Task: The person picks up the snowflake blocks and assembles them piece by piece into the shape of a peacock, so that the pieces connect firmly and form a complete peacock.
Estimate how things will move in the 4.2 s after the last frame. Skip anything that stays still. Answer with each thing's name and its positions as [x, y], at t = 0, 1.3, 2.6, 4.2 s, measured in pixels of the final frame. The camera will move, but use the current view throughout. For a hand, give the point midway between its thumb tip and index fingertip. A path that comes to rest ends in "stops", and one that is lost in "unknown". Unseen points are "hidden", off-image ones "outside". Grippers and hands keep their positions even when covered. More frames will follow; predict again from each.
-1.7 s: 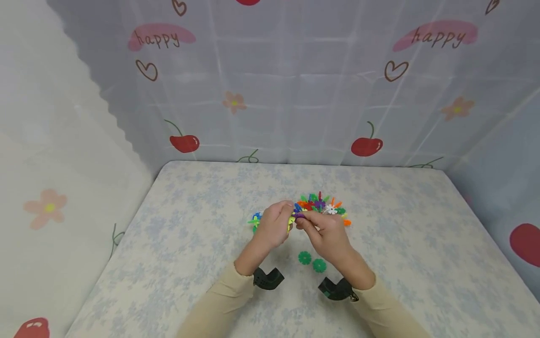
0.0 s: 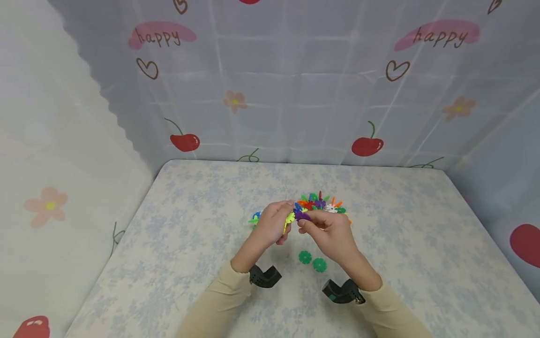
yellow snowflake block cluster: [289, 220] [287, 218] [290, 220] [289, 206]
purple snowflake block: [301, 216] [301, 213] [302, 217] [288, 217]
right hand: [301, 222] [305, 220] [300, 223] [308, 251]

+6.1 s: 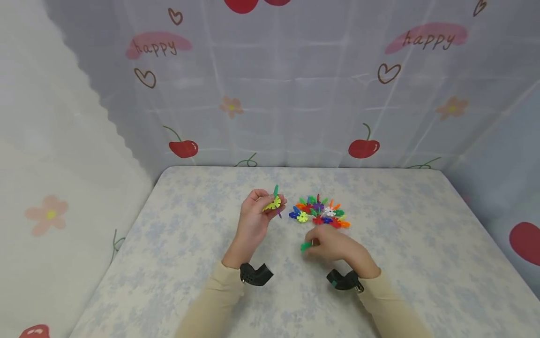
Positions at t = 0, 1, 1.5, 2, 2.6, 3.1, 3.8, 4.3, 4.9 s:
yellow snowflake block cluster: [274, 204] [280, 219] [293, 233] [285, 215] [288, 213] [287, 212] [293, 222] [297, 225] [292, 217]
purple snowflake block: [279, 212] [295, 226] [303, 233] [297, 215] [302, 214] [301, 214] [302, 230] [305, 234] [314, 210]
green snowflake block: [276, 192] [296, 205] [298, 211] [282, 199] [287, 203] [285, 203] [295, 209] [294, 210] [281, 205]
green snowflake block: [306, 248] [305, 210] [308, 214] [287, 194] [285, 196] [283, 195] [298, 203] [299, 204] [285, 195]
left hand: [274, 196] [296, 205] [303, 210] [287, 202] [288, 202] [288, 201] [294, 209] [302, 212] [292, 202]
right hand: [312, 250] [305, 213] [308, 215] [303, 223] [312, 221] [311, 219] [307, 225] [309, 232] [317, 215]

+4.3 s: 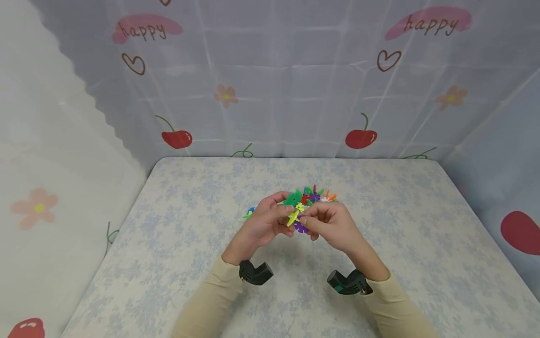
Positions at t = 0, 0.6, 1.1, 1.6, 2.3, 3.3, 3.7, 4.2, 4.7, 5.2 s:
yellow snowflake block cluster: [294, 217] [289, 209] [293, 209] [295, 209] [289, 209] [286, 214] [289, 218] [281, 208] [291, 215] [293, 214]
purple snowflake block: [301, 226] [311, 201] [306, 206] [307, 206] [300, 211] [302, 213] [302, 216] [302, 215] [306, 211] [306, 212]
green snowflake block: [290, 202] [277, 197] [280, 198] [280, 198] [279, 203] [274, 204] [279, 204] [273, 195] [281, 200] [282, 201]
green snowflake block: [295, 196] [281, 187] [285, 189] [286, 189] [280, 196] [278, 198] [285, 197] [278, 186] [287, 190] [287, 193]
left hand: [298, 204] [288, 194] [293, 196] [293, 198] [289, 201] [288, 201] [293, 203] [284, 193] [293, 199] [293, 199]
right hand: [305, 223] [314, 207] [306, 215] [307, 215] [301, 217] [304, 219] [302, 223] [303, 222] [304, 217] [305, 217]

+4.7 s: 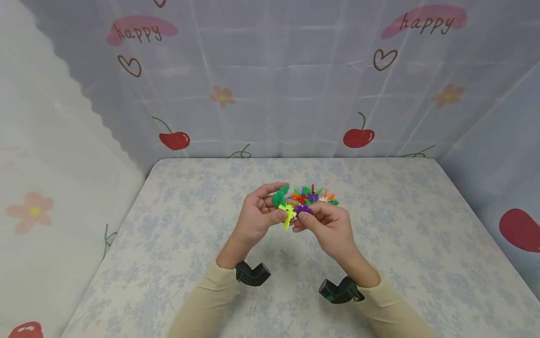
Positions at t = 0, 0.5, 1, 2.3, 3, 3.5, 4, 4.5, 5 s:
yellow snowflake block cluster: [289, 215] [290, 214] [291, 213] [290, 217] [286, 224] [283, 231] [282, 229] hidden hidden
purple snowflake block: [303, 211] [304, 212] [304, 210] [302, 213] [292, 217] hidden hidden hidden hidden
green snowflake block: [278, 200] [279, 201] [279, 199] [280, 203] [278, 208] [279, 214] [278, 213] [288, 217] [287, 215]
green snowflake block: [284, 191] [284, 193] [285, 191] [285, 194] [288, 205] [288, 214] [288, 214] [297, 219] [296, 217]
large multicolored snowflake block fan: [313, 197] [313, 197] [313, 197] [313, 197] [313, 197] [309, 211] [311, 213] [309, 220] [310, 220]
left hand: [290, 199] [290, 199] [292, 200] [290, 200] [291, 206] [290, 214] [287, 215] [293, 218] [292, 217]
right hand: [301, 218] [303, 217] [303, 216] [304, 216] [334, 195] [333, 199] [323, 205] [313, 209] [315, 210]

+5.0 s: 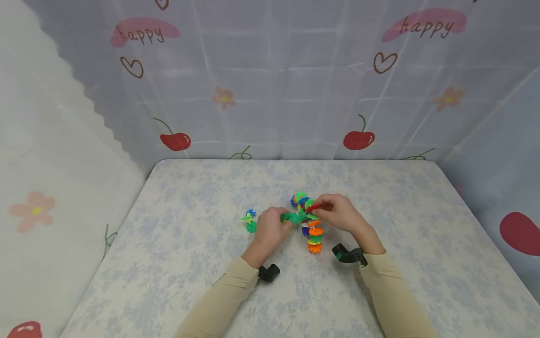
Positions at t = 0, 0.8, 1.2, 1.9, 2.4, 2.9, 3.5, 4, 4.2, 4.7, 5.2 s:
yellow snowflake block cluster: hidden [292, 235] [292, 230] [286, 231] [282, 225] hidden hidden hidden hidden hidden hidden
green snowflake block: [287, 217] [291, 219] [290, 214] [287, 212] [282, 206] hidden hidden hidden hidden hidden hidden
green snowflake block: [295, 219] [300, 218] [300, 213] [299, 213] [294, 206] hidden hidden hidden hidden hidden hidden
large multicolored snowflake block fan: [309, 222] [312, 222] [313, 218] [316, 221] [307, 218] [258, 197] [233, 186] [238, 186] [239, 186] [248, 189] [261, 195]
small blue, green, yellow and white block assembly: [251, 221] [251, 221] [251, 221] [251, 221] [251, 221] [251, 221] [247, 223] [282, 208] [295, 200] [298, 194] [293, 201]
left hand: [292, 219] [299, 220] [302, 216] [299, 217] [295, 209] [261, 189] [226, 181] [231, 180] [235, 183] [241, 181] [261, 187]
right hand: [315, 212] [314, 219] [317, 214] [312, 216] [307, 213] [297, 195] [250, 216] [290, 201] [304, 195] [308, 191] [300, 196]

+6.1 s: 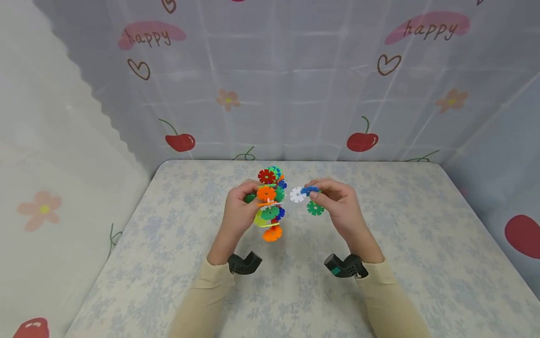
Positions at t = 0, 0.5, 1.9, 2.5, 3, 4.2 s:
yellow snowflake block cluster: [260, 219] [262, 220] [264, 219] [267, 225] [273, 235] [274, 239]
green snowflake block: [251, 198] [252, 200] [258, 200] [267, 207] hidden [274, 225]
large multicolored snowflake block fan: [271, 202] [274, 205] [279, 208] [284, 219] [290, 225] [295, 222]
small blue, green, yellow and white block assembly: [310, 198] [305, 200] [299, 205] [299, 217] [302, 220] [303, 214]
left hand: [270, 195] [274, 197] [277, 200] [282, 210] [286, 219] [281, 203]
right hand: [313, 194] [307, 193] [301, 200] [303, 213] [304, 215] [302, 232]

